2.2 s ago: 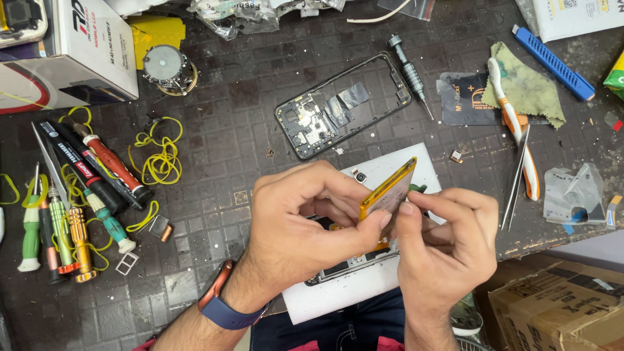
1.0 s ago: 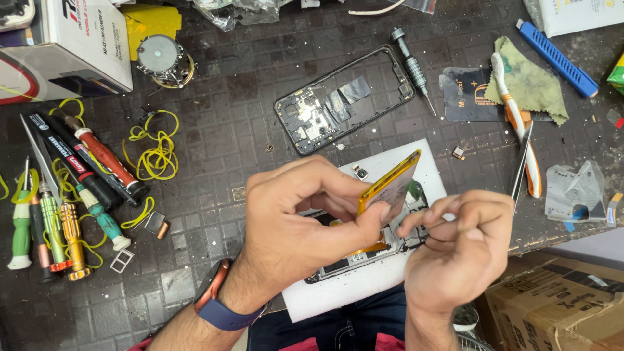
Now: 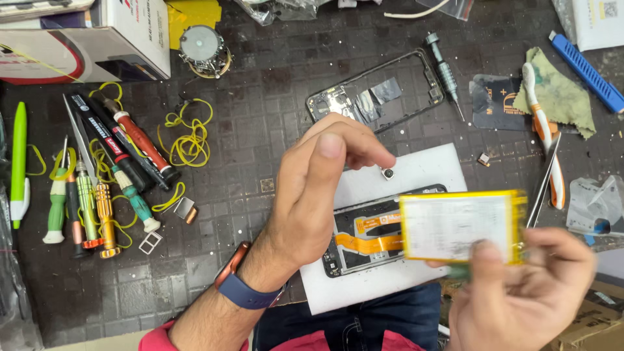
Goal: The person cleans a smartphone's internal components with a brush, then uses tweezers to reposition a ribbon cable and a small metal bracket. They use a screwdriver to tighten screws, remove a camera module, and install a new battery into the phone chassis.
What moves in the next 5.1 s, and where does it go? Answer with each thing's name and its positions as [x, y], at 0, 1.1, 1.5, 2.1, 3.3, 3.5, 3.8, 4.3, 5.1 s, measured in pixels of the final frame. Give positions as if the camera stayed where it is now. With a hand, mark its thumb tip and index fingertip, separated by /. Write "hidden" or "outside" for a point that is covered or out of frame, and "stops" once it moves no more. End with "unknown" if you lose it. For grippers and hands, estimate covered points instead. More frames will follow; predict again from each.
yellow-edged phone battery: [460, 227] [380, 238] stops
left hand: [332, 137]/[383, 168] [370, 142]/[393, 175] [401, 169]/[388, 181] [404, 182]/[388, 187] [398, 232]/[404, 215] [409, 231]/[404, 207] [405, 263]/[411, 218] [403, 257]/[414, 219] [412, 261]/[413, 222]
right hand: [484, 244]/[530, 240] [417, 247]/[432, 236] [411, 257]/[436, 238] [421, 255]/[438, 242] [419, 254]/[437, 233] [455, 252]/[453, 241] [443, 255]/[457, 242] [427, 254]/[443, 246] [423, 257]/[436, 252]

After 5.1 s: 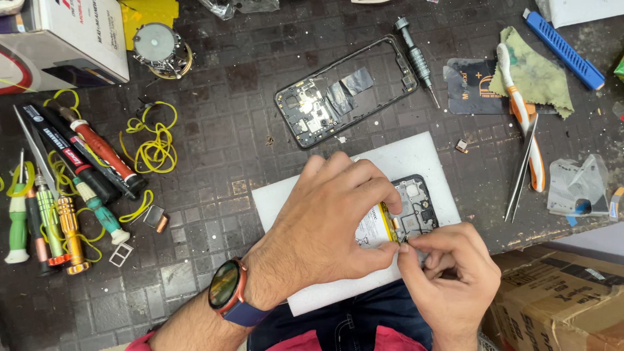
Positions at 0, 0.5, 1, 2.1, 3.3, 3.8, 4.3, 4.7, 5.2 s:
steel tweezers: [522, 171] [522, 171] [522, 171] [528, 167] [476, 279] [480, 274] [481, 278] [483, 277] [484, 286]
left hand: [390, 254]/[389, 215] [398, 249]/[387, 227] [393, 237]/[388, 225] [389, 228]/[383, 222] stops
right hand: [404, 247]/[415, 242] [406, 245]/[418, 243] [409, 244]/[420, 243] [534, 187]/[540, 168] [445, 263]/[470, 259] [450, 255]/[469, 258] [450, 256]/[470, 257] [456, 259]/[469, 261] [455, 258]/[472, 263]

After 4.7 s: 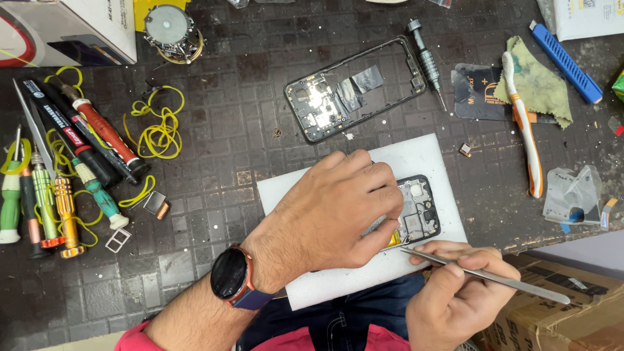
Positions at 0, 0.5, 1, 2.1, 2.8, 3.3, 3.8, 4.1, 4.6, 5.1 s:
steel tweezers: [485, 276] [486, 285] [489, 279] [491, 272] [492, 281] [494, 284] [531, 278] [429, 285] [418, 291] [419, 293]
left hand: [392, 222]/[385, 214] [392, 222]/[385, 214] [393, 221]/[385, 216] [394, 253]/[391, 220] [395, 243]/[392, 217] [402, 241]/[393, 215] [405, 237]/[392, 213] [405, 237]/[394, 219] [398, 237]/[395, 219] [379, 247]/[397, 222]
right hand: [455, 259]/[468, 261] [455, 257]/[471, 263] [459, 257]/[472, 259] [460, 266]/[475, 262] [461, 276]/[480, 269] [467, 278]/[484, 275] [496, 283]/[485, 273] [417, 277]/[411, 258] [402, 275]/[404, 248] [402, 274]/[413, 244]

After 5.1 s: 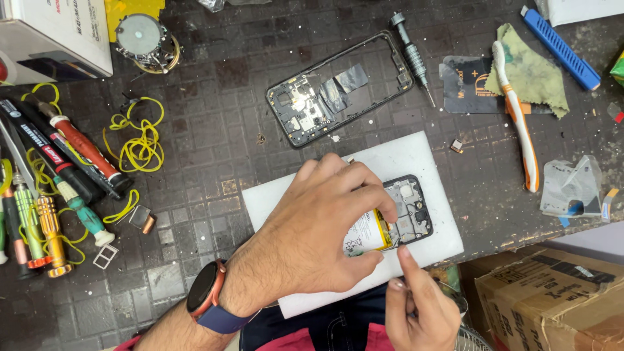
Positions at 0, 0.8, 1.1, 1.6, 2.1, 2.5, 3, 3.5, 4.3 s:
steel tweezers: [410, 299] [409, 291] [413, 294] [413, 294] [415, 291] [493, 295] [497, 240] [468, 275] [444, 251]
left hand: [368, 254]/[385, 227] [371, 251]/[385, 226] [373, 251]/[386, 224] [375, 250]/[384, 222] [379, 250]/[381, 221] [387, 250]/[380, 220] [388, 248]/[382, 220] [386, 249]/[381, 223] [386, 255]/[382, 222]
right hand: [398, 275]/[407, 245] [394, 281]/[400, 246] [392, 281]/[410, 250] [395, 280]/[409, 242] [404, 286]/[410, 250] [513, 307]/[482, 296] [484, 245]/[480, 237] [431, 246]/[450, 231] [406, 247]/[411, 237]

